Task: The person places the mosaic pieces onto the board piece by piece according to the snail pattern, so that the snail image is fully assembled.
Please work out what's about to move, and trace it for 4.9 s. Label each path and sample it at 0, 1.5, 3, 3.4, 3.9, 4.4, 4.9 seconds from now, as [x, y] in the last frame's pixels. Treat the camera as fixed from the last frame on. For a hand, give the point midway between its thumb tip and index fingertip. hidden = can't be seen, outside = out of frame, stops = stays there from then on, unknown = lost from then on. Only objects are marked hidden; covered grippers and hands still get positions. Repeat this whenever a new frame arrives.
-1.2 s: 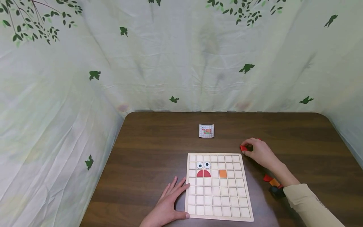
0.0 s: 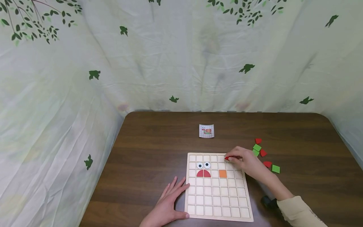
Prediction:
red quarter-circle tile: [228, 158] [216, 175] stops
green square tile: [255, 153] [255, 153] [255, 155] [256, 155] [256, 155] [254, 156] [236, 165]
right hand: [222, 159] [214, 172] [249, 153] [249, 155] [249, 156] [246, 158] [231, 165]

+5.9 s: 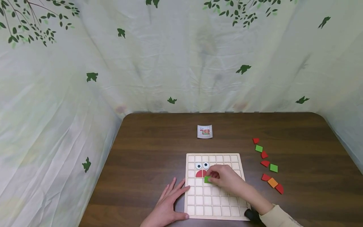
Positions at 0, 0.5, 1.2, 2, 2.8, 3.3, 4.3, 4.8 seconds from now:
green square tile: [274, 168] [274, 168] [274, 168] [274, 168] [274, 169] [260, 167] [217, 188] [216, 189]
right hand: [202, 179] [201, 182] [215, 180] [257, 167] [265, 169] [253, 166] [211, 189] [210, 190]

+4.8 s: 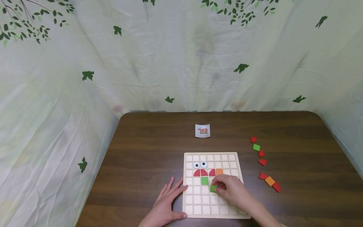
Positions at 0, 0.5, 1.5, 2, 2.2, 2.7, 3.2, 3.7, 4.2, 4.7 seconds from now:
red quarter-circle tile: [254, 139] [254, 139] [254, 139] [252, 140] [252, 140] [250, 140] [249, 140] [251, 140] [248, 143] [237, 154]
right hand: [208, 189] [209, 190] [239, 152] [242, 139] [244, 137] [243, 140] [243, 141] [245, 141] [242, 144] [230, 155]

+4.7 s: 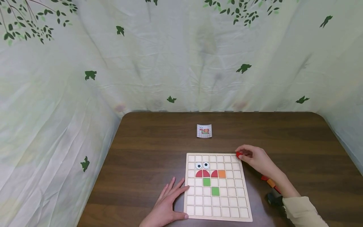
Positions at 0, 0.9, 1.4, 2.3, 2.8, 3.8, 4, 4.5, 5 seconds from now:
red quarter-circle tile: [239, 154] [217, 178] [208, 187] [207, 191] stops
right hand: [232, 155] [211, 177] [201, 187] [201, 190] [212, 184] [255, 179] [257, 180] [254, 178] [254, 181]

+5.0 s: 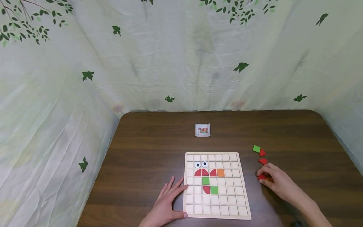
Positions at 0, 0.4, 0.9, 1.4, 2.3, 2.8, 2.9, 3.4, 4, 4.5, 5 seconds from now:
red quarter-circle tile: [261, 177] [260, 174] [262, 168] [253, 168] [229, 172] stops
orange square tile: [268, 181] [268, 181] [268, 181] [268, 181] [268, 181] [268, 181] [268, 181] [268, 181] [265, 181] [262, 176] [249, 172]
right hand: [252, 179] [252, 175] [255, 170] [246, 167] [222, 172] [223, 173] [225, 173] [248, 170] [258, 181] [254, 177] [243, 174]

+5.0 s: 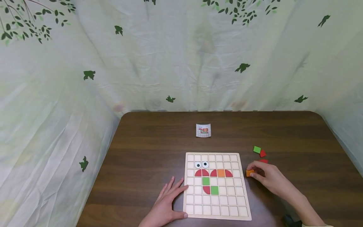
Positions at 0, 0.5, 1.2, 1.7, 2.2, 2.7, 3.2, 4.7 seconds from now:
orange square tile: [250, 173] [229, 179] [222, 180] stops
red quarter-circle tile: [278, 188] [278, 188] [278, 188] [278, 188] [278, 188] [278, 188] [278, 188] [267, 183]
right hand: [243, 174] [223, 179] [217, 181] [218, 181] [233, 178] [256, 182] [267, 187] [255, 185]

